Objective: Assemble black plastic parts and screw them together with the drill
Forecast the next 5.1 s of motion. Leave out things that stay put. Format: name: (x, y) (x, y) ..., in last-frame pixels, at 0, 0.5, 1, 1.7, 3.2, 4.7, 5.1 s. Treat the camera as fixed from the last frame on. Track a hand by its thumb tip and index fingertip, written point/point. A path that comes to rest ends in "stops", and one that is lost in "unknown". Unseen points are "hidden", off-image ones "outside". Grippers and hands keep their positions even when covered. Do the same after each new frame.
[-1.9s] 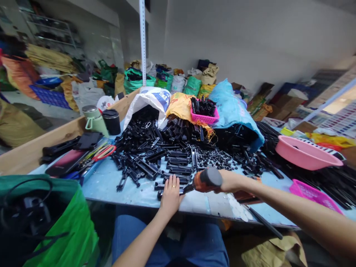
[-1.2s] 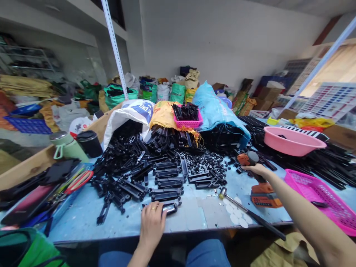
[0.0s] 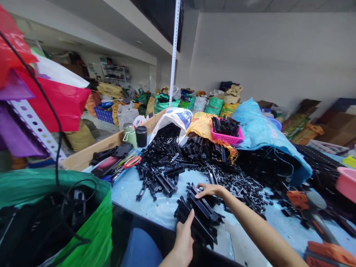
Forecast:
bunch of assembled black plastic parts: (199, 215) (182, 205) outside hidden hidden hidden hidden
pink perforated plastic basket: (227, 134) (227, 134) (227, 134) (227, 134) hidden outside (355, 224)
basketful of black plastic parts: (226, 126) (226, 126) (226, 126) (226, 126) hidden (203, 170) (203, 170)
left hand: (193, 209)/(193, 212) (165, 195)/(169, 195) outside (183, 186)/(178, 173) (181, 170)/(178, 159) (218, 172)/(204, 160) (213, 176)/(202, 162)
right hand: (197, 198)/(197, 191) (176, 192)/(175, 191) (19, 242)/(56, 214) (196, 217)/(193, 216) unknown

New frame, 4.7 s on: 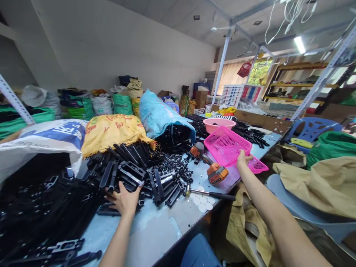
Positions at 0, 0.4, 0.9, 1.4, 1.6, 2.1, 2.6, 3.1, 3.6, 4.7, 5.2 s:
pink perforated plastic basket: (227, 146) (215, 153) stops
black plastic hinged part: hidden hidden hidden (135, 232) (134, 239) (129, 262) outside outside (138, 250) (136, 258) (136, 258)
black plastic hinged part: hidden hidden hidden hidden hidden hidden hidden hidden hidden (146, 219) (143, 241)
left hand: (140, 182)/(119, 181) (137, 191)/(118, 186) (121, 226)/(109, 214) (134, 227)/(139, 226) (132, 222)/(135, 231) (126, 229)/(136, 235) (111, 261)/outside outside (115, 265)/(106, 261) (135, 222)/(127, 232) (115, 249)/(123, 266)
right hand: (241, 150)/(249, 154) (231, 153)/(235, 154) (152, 196)/(154, 174) (140, 223)/(142, 228) (136, 226)/(138, 242) (140, 221)/(135, 219) (137, 231)/(147, 231) outside/(152, 257) (161, 232)/(166, 220) (149, 202)/(153, 216) (137, 215)/(146, 236)

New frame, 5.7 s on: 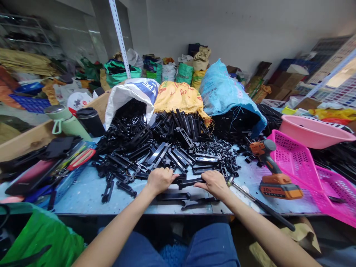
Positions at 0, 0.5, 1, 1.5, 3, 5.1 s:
small mallet with black handle: (260, 204) (260, 204) (260, 204) (256, 201) (255, 189) hidden
left hand: (178, 175)/(169, 176) (180, 191)/(175, 180) (180, 204)/(176, 177) (178, 203)/(175, 180) (175, 204)/(176, 182) unknown
right hand: (194, 187)/(205, 183) (194, 187)/(198, 183) (263, 168)/(274, 162) (248, 191)/(249, 189) (250, 185)/(251, 191) (130, 227)/(131, 226)

